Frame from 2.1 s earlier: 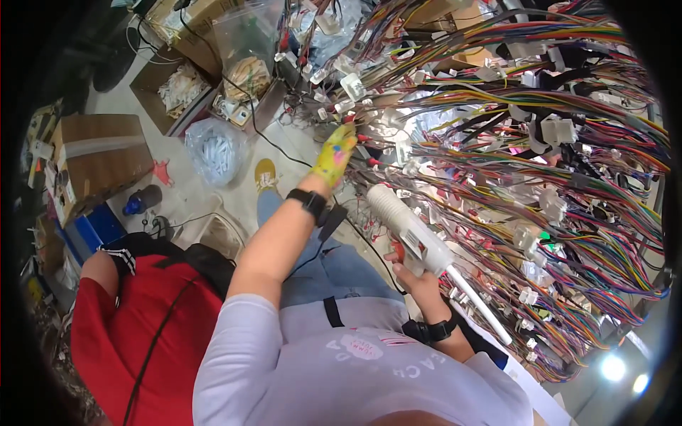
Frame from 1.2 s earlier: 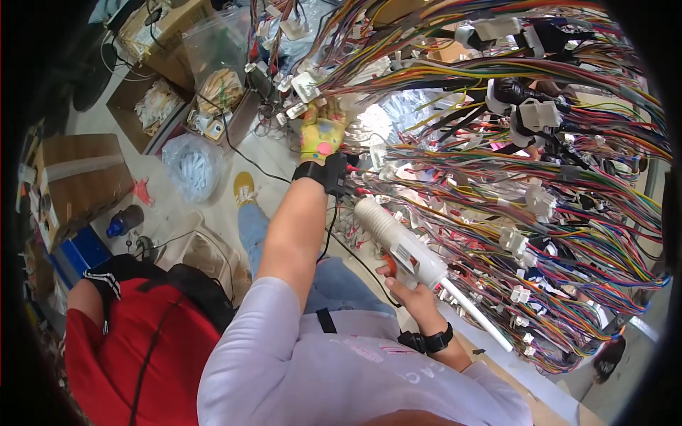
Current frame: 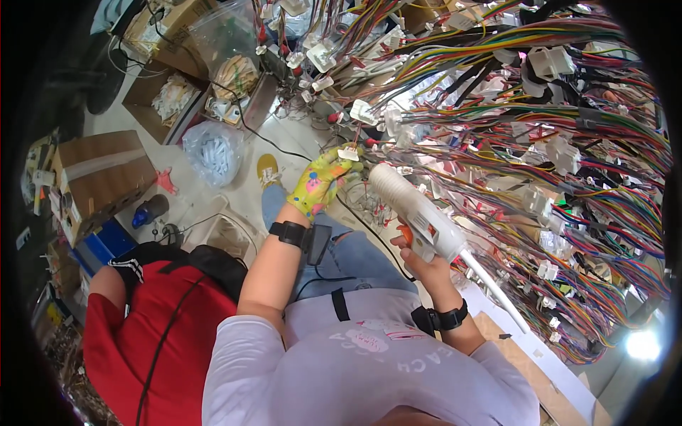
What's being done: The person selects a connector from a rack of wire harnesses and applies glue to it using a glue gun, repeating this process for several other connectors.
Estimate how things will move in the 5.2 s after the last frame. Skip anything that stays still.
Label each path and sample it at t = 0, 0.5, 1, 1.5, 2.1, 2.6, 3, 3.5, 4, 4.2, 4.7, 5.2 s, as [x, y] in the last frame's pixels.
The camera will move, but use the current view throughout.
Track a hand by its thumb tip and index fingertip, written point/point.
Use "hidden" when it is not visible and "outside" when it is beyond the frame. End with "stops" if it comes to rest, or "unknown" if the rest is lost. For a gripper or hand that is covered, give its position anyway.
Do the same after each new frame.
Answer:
white glue gun: [419, 214] [410, 199] [400, 187] [389, 187] [375, 185] [381, 180] [381, 179] [379, 178] [381, 176] stops
wide white connector: [348, 154] [341, 114] [320, 83] stops
left hand: [348, 164]/[354, 148] [342, 122]/[347, 112] [311, 114]/[307, 103] [304, 106]/[305, 103] [318, 153]/[321, 143] [323, 146]/[323, 137] stops
right hand: [403, 254]/[409, 222] [394, 240]/[400, 212] [384, 225]/[389, 200] [378, 221]/[378, 202] [362, 221]/[364, 193] [365, 217]/[365, 188] [364, 217]/[366, 188] [362, 212]/[363, 192] [362, 211]/[364, 190] [365, 215]/[367, 189] stops

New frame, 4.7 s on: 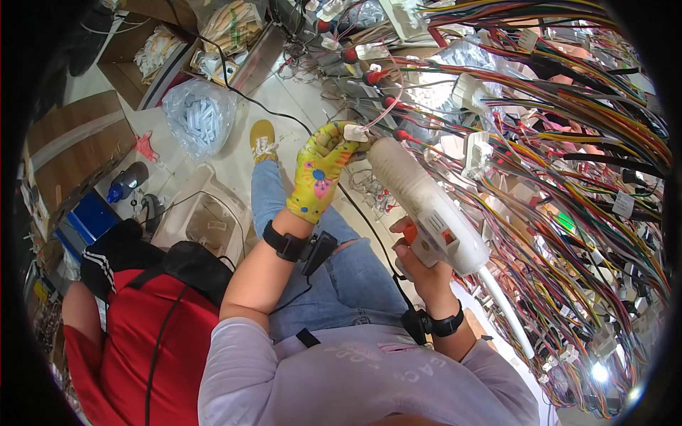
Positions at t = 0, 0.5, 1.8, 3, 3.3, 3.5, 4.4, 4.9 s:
small white connector: [356, 133] [354, 134] [350, 133] [344, 141] stops
left hand: [354, 139]/[354, 126] [353, 139]/[354, 127] [335, 139]/[348, 129] [326, 136]/[349, 133] [328, 137]/[345, 135] [331, 137]/[348, 135] stops

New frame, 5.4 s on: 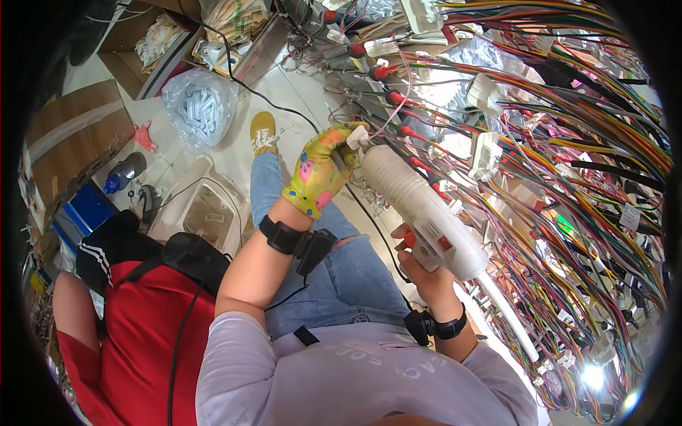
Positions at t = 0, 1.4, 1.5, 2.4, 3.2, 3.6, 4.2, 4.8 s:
white glue gun: [426, 214] [430, 214] [431, 213] [442, 212] [440, 209] [456, 215] [463, 233] [477, 279]
small white connector: [358, 137] [336, 72] [335, 72] hidden hidden hidden hidden hidden
left hand: [343, 130]/[359, 126] [330, 78]/[333, 66] [328, 78]/[331, 67] [393, 83]/[396, 79] [378, 83]/[379, 79] [410, 74]/[416, 66] [404, 72]/[416, 80] [390, 145]/[404, 145]
right hand: [400, 257]/[408, 223] [404, 260]/[411, 219] [404, 260]/[411, 219] [412, 260]/[421, 218] [411, 257]/[419, 215] [417, 262]/[431, 216] [424, 280]/[438, 237] [439, 323]/[463, 284]

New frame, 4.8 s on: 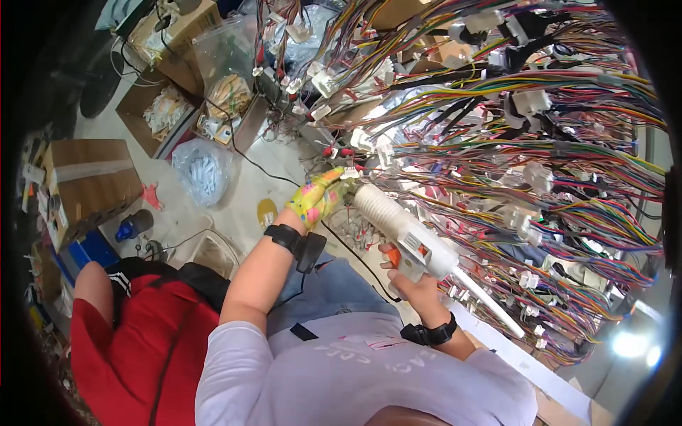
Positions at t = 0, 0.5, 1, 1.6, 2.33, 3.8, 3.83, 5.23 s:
white glue gun: [408, 232] [417, 245] [450, 265] [443, 262] [439, 276] [408, 260] [406, 261] [416, 263]
white connector with red wires: [350, 174] [346, 199] [361, 240] [355, 246] [332, 209] [329, 202] [328, 203] [360, 214]
left hand: [337, 169]/[348, 169] [340, 203]/[347, 194] [359, 248]/[362, 229] [355, 259]/[356, 240] [329, 222]/[329, 201] [333, 215]/[328, 200] [330, 215]/[324, 200] [358, 223]/[351, 206]
right hand: [393, 274]/[398, 238] [398, 286]/[408, 251] [430, 303]/[436, 268] [428, 301]/[435, 273] [424, 330]/[429, 299] [405, 308]/[405, 282] [402, 309]/[402, 283] [400, 298]/[405, 270]

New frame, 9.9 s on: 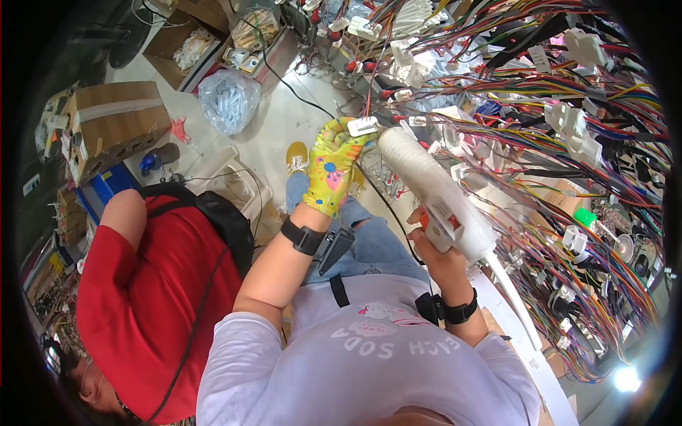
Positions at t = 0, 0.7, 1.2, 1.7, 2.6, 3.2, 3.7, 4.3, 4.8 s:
left hand: [360, 135]/[353, 120] [361, 136]/[352, 120] [355, 132]/[353, 115] [349, 119]/[366, 114] [348, 122]/[368, 117] [349, 122]/[366, 119] [351, 122]/[367, 116] [354, 118]/[372, 112] [353, 117]/[371, 109]

